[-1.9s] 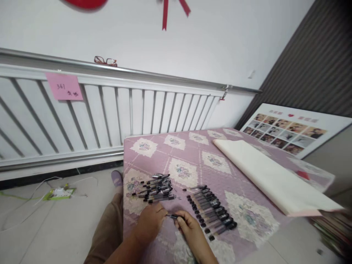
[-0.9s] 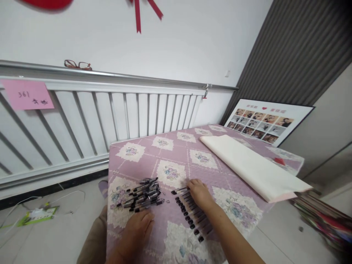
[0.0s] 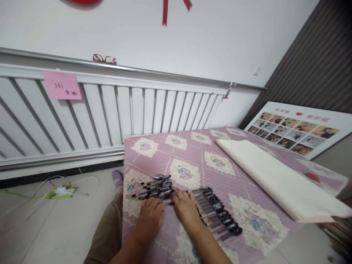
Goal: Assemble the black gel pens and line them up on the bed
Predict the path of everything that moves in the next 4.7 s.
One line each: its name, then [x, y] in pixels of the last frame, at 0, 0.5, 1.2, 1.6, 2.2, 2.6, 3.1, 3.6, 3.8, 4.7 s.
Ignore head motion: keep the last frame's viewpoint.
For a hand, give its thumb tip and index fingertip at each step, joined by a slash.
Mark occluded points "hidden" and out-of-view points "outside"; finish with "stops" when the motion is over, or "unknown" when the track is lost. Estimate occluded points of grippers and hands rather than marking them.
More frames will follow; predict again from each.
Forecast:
black gel pen: [164, 204] [166, 210] [156, 215] [157, 212] [157, 214] [157, 215] [156, 216] [155, 215] [156, 214] [164, 213]
left hand: [161, 209]/[166, 206] [164, 213]/[166, 209] [165, 214]/[165, 214] [163, 213]/[165, 212] [164, 216]/[168, 214] [165, 217]/[167, 216] [166, 217]/[165, 219] [166, 215]/[166, 217] [167, 217]/[168, 213] [163, 213]/[165, 213]
right hand: [175, 201]/[172, 202] [171, 208]/[168, 209] [181, 202]/[178, 203] [179, 210]/[178, 209] [173, 214]/[172, 213] [171, 216]/[170, 214] [169, 217]/[169, 221] [170, 215]/[168, 216] [170, 216]/[168, 217] [175, 213]/[175, 217]

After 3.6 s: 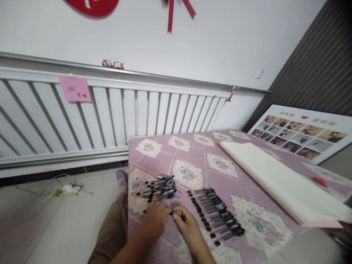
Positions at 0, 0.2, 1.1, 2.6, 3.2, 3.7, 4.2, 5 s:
black gel pen: [159, 212] [160, 212] [168, 210] [166, 209] [166, 209] [165, 208] [166, 210] [167, 212]
black and clear pen cap: hidden hidden hidden hidden hidden [191, 207] [189, 214] [175, 219]
right hand: [174, 212]/[172, 214] [174, 213]/[172, 215] [178, 211]/[178, 215] [175, 192]/[171, 191] [174, 195]/[172, 193] [187, 204]/[188, 204] [186, 210]/[184, 210] [178, 213]/[175, 213]

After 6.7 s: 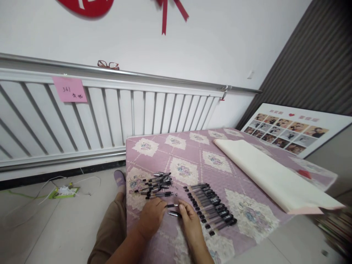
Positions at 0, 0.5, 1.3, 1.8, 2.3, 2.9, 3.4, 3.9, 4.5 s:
black gel pen: [164, 206] [161, 202] [163, 204] [165, 206] [166, 211] [169, 210] [172, 213] [191, 207] [199, 191]
black and clear pen cap: [174, 213] [181, 211] [184, 211] [182, 211] [178, 213] [181, 212] [183, 214] [200, 203] [209, 188]
left hand: [164, 206]/[167, 205] [161, 203]/[165, 201] [161, 203]/[167, 203] [163, 205]/[168, 206] [167, 210]/[170, 210] [166, 210]/[167, 212] [166, 213]/[170, 214] [168, 220]/[172, 214] [167, 215]/[170, 213]
right hand: [179, 205]/[176, 203] [178, 212]/[177, 207] [181, 210]/[181, 205] [179, 212]/[178, 207] [176, 215]/[174, 210] [179, 213]/[177, 208] [180, 214]/[178, 208] [198, 201]/[196, 201] [212, 186]/[211, 185]

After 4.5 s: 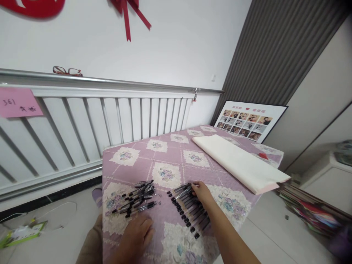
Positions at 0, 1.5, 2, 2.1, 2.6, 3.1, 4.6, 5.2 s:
black gel pen: [141, 208] [144, 207] [145, 211] [144, 212] [146, 219] [146, 221] [149, 221] [150, 221]
left hand: [150, 228]/[153, 225] [141, 215]/[145, 208] [143, 216]/[147, 210] [144, 216]/[147, 211] [145, 220]/[150, 219] [147, 222]/[151, 222] stops
right hand: [192, 184]/[191, 183] [158, 203]/[155, 200] [161, 207]/[159, 205] [163, 210]/[160, 205] [166, 217]/[167, 217] [161, 222]/[161, 221] [158, 224]/[157, 228] [157, 225]/[157, 225]

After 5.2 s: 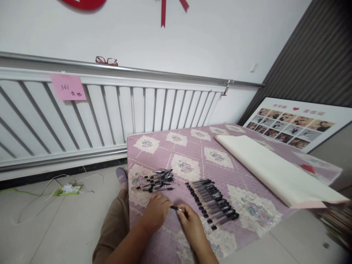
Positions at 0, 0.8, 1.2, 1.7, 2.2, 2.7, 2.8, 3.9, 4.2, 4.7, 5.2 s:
black gel pen: [167, 205] [167, 206] [167, 206] [167, 206] [171, 203] [170, 208] [170, 208] [164, 198] [165, 199] [165, 202] [167, 204]
black and clear pen cap: hidden hidden hidden hidden hidden hidden hidden [172, 182] [187, 197] [187, 200] [179, 202]
left hand: [169, 206]/[172, 206] [169, 205]/[172, 206] [169, 206]/[172, 206] [169, 206]/[172, 206] [167, 203]/[169, 204] [170, 208]/[171, 207] [170, 210]/[172, 207] [164, 200]/[166, 199] [165, 201]/[167, 200] [166, 204]/[168, 203] [167, 205]/[170, 204]
right hand: [178, 210]/[177, 210] [178, 207]/[177, 214] [178, 208]/[177, 212] [177, 209]/[175, 209] [183, 206]/[181, 204] [182, 206]/[181, 214] [179, 206]/[179, 214] [175, 185]/[173, 184] [184, 196]/[189, 190] [185, 197]/[190, 194] [175, 204]/[175, 199]

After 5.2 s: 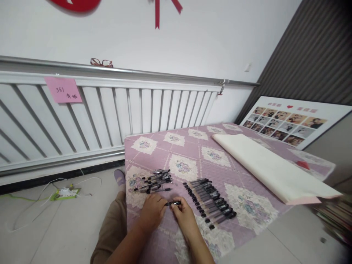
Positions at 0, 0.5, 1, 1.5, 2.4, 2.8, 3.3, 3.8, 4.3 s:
black gel pen: [165, 205] [169, 203] [168, 205] [171, 209] [200, 192] [200, 189] stops
black and clear pen cap: [176, 202] [181, 203] [179, 204] [179, 211] [207, 189] [208, 188] [208, 186] stops
right hand: [172, 204]/[173, 200] [177, 200]/[178, 199] [175, 201]/[175, 203] [179, 213]/[176, 212] [209, 191]/[204, 190] [210, 189]/[204, 188] [210, 189]/[203, 183] [211, 186]/[208, 177] [210, 186]/[208, 177]

